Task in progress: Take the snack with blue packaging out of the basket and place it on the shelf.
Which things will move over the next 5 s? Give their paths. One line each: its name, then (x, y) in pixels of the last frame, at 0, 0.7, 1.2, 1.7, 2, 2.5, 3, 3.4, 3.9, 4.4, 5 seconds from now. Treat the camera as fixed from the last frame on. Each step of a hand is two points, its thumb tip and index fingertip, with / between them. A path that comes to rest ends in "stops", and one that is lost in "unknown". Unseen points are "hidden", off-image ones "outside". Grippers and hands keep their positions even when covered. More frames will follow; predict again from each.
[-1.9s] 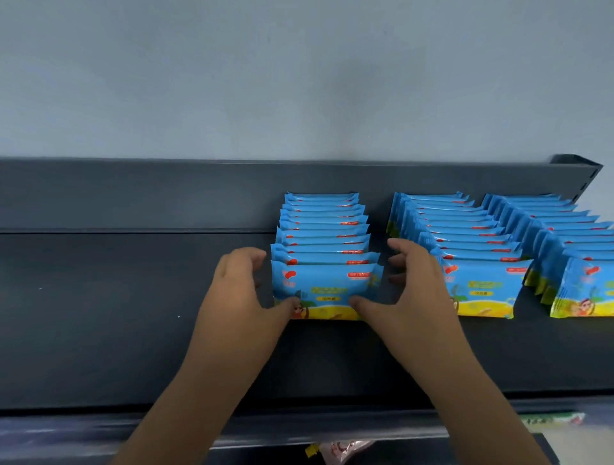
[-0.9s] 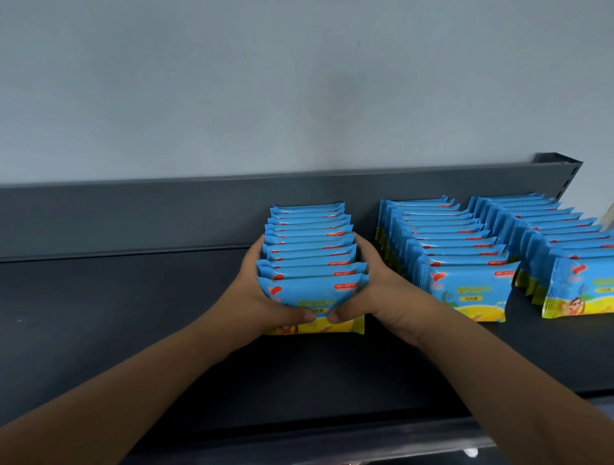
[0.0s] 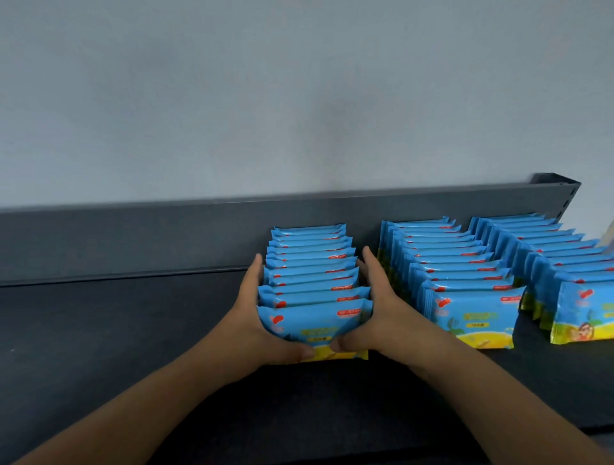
blue and yellow snack packet: (585, 312) (585, 312) (585, 312) (585, 312) (585, 312) (585, 312) (585, 312) (585, 312) (585, 312) (599, 362) (593, 325)
left hand: (308, 360)/(259, 254) (329, 297)/(309, 268) (323, 347)/(241, 263) (458, 262)/(469, 248) (433, 242)/(437, 249) (414, 254)/(436, 256) (404, 245)/(428, 252) (474, 254)/(421, 227) outside/(561, 265) outside/(605, 354) outside
right hand: (333, 358)/(363, 249) (333, 336)/(372, 236) (340, 339)/(385, 248) (568, 278)/(560, 251) (527, 244)/(503, 241) (494, 256)/(480, 269) (495, 249)/(492, 262) (509, 249)/(492, 234) outside outside outside

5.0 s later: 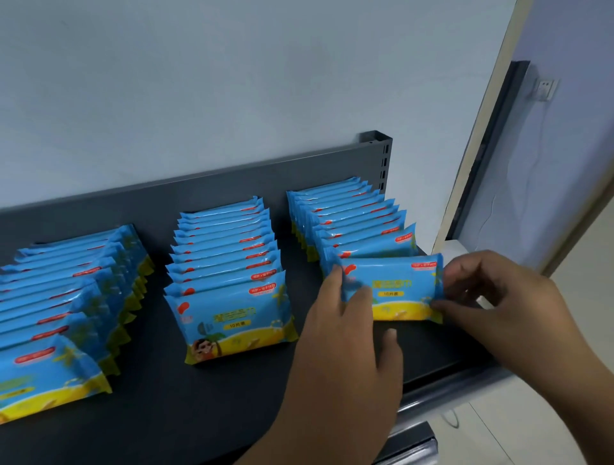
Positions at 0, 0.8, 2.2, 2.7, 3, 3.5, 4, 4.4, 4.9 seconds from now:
blue and yellow snack packet: (391, 288) (391, 270) (388, 270) (390, 270) (400, 268) (371, 276) (371, 276) hidden hidden
left hand: (395, 334)/(383, 293) (321, 234)/(293, 233) (315, 220)/(314, 215) (316, 225)/(304, 211) (345, 212)/(318, 187) (317, 210)/(283, 182) outside unknown
right hand: (435, 315)/(445, 289) (411, 221)/(403, 215) (402, 190)/(378, 212) (416, 196)/(392, 199) (413, 193)/(393, 201) (367, 200)/(378, 174) outside/(8, 248) unknown

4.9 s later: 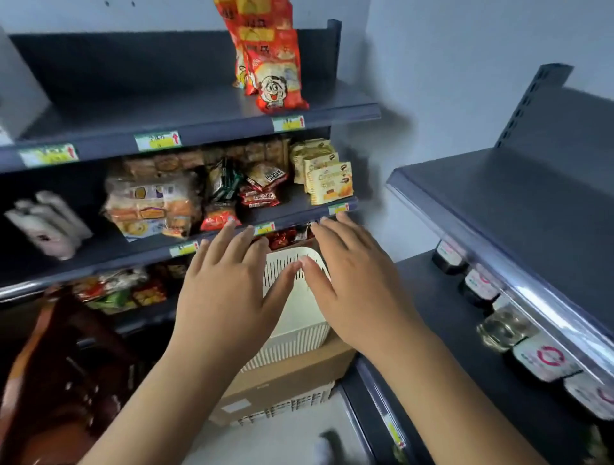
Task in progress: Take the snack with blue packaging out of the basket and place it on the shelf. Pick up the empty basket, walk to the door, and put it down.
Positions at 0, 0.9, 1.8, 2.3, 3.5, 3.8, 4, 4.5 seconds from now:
white slotted plastic basket: (291, 309) (268, 304) (150, 360) outside hidden hidden hidden hidden
left hand: (296, 265)/(265, 246) (209, 306)/(206, 299) (2, 444)/outside outside unknown
right hand: (306, 254)/(315, 223) (321, 277)/(322, 270) (217, 268)/(216, 276) (65, 429)/(76, 449) unknown

